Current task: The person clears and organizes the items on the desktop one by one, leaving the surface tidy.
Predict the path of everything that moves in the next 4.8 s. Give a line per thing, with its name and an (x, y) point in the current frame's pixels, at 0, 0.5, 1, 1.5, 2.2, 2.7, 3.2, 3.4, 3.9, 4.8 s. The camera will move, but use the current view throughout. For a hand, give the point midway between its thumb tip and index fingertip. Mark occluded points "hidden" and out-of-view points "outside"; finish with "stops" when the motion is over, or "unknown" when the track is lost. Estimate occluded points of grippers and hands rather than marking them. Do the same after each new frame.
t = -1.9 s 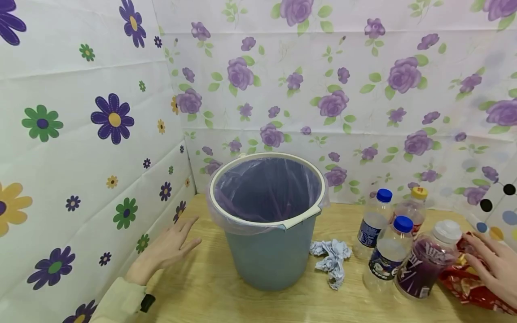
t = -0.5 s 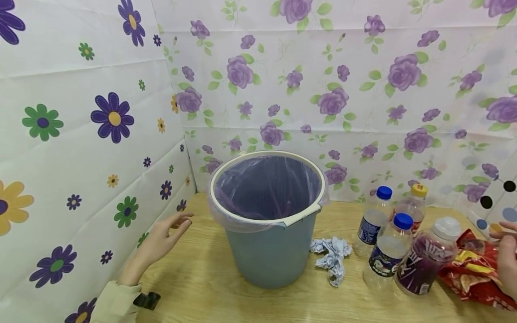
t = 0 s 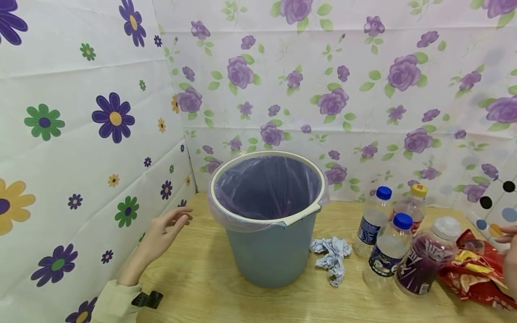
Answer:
crumpled white paper ball: (337, 274) (337, 274) (337, 274) (337, 274) (337, 274) (337, 274) (337, 274) (337, 274) (341, 278) (345, 256)
left hand: (188, 212) (192, 208) (196, 202) (200, 194) (208, 189) stops
right hand: (496, 222) (495, 216) (463, 222) (409, 231) (363, 243) (335, 257) (327, 263) (328, 265) (331, 276) (334, 253)

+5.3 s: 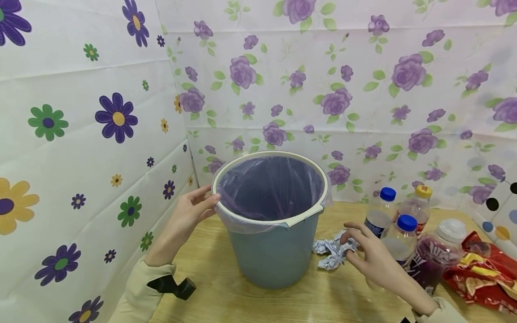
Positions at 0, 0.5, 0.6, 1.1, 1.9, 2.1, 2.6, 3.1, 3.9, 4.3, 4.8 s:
crumpled white paper ball: (347, 243) (350, 235) (351, 233) (354, 225) (354, 207) (353, 201) (346, 191) (338, 181) (325, 158) (313, 154) hidden
right hand: (339, 245) (344, 238) (344, 236) (347, 223) (348, 208) (348, 204) (341, 194) (332, 184) (320, 161) (306, 155) (310, 162)

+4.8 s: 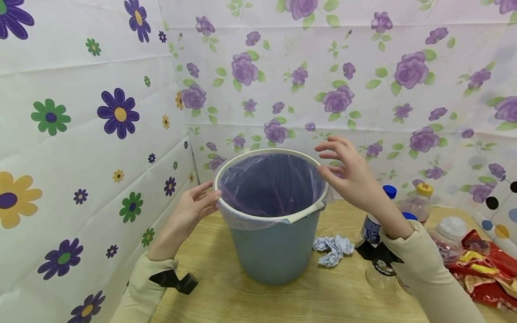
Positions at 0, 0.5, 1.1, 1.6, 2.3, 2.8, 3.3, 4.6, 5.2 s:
crumpled white paper ball: (330, 257) (330, 257) (330, 257) (330, 257) (330, 257) (330, 257) (330, 256) (335, 239) (340, 230)
right hand: (312, 159) (331, 167) (335, 186) (330, 200) (321, 230) (321, 247) (321, 259) (327, 239) (330, 230)

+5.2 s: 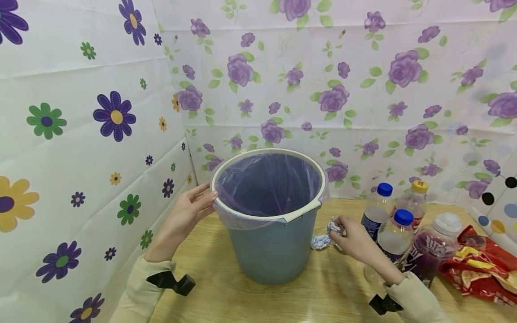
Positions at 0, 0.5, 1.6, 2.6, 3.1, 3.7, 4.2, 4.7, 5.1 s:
crumpled white paper ball: (334, 228) (337, 223) (342, 210) (347, 191) (346, 183) (340, 170) (328, 160) (314, 159) (299, 180)
right hand: (327, 228) (329, 223) (335, 209) (341, 192) (341, 184) (336, 172) (323, 163) (310, 160) (304, 162)

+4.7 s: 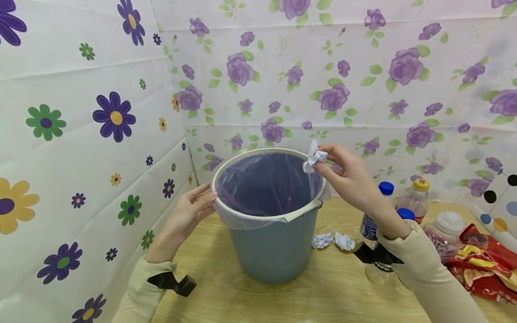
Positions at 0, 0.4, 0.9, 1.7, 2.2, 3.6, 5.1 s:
crumpled white paper ball: (314, 158) (300, 179) hidden hidden hidden hidden hidden
right hand: (310, 159) (304, 161) (322, 162) (334, 185) (330, 198) (322, 230) (330, 248)

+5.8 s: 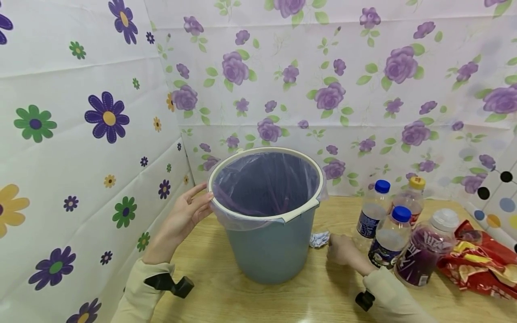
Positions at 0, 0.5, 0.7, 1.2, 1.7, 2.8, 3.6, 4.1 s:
crumpled white paper ball: hidden (330, 240) (331, 236) (332, 231) (336, 223) (338, 215) (342, 204) (345, 198)
right hand: (326, 248) (322, 239) (322, 235) (322, 226) (324, 219) (326, 209) (333, 197) (337, 192)

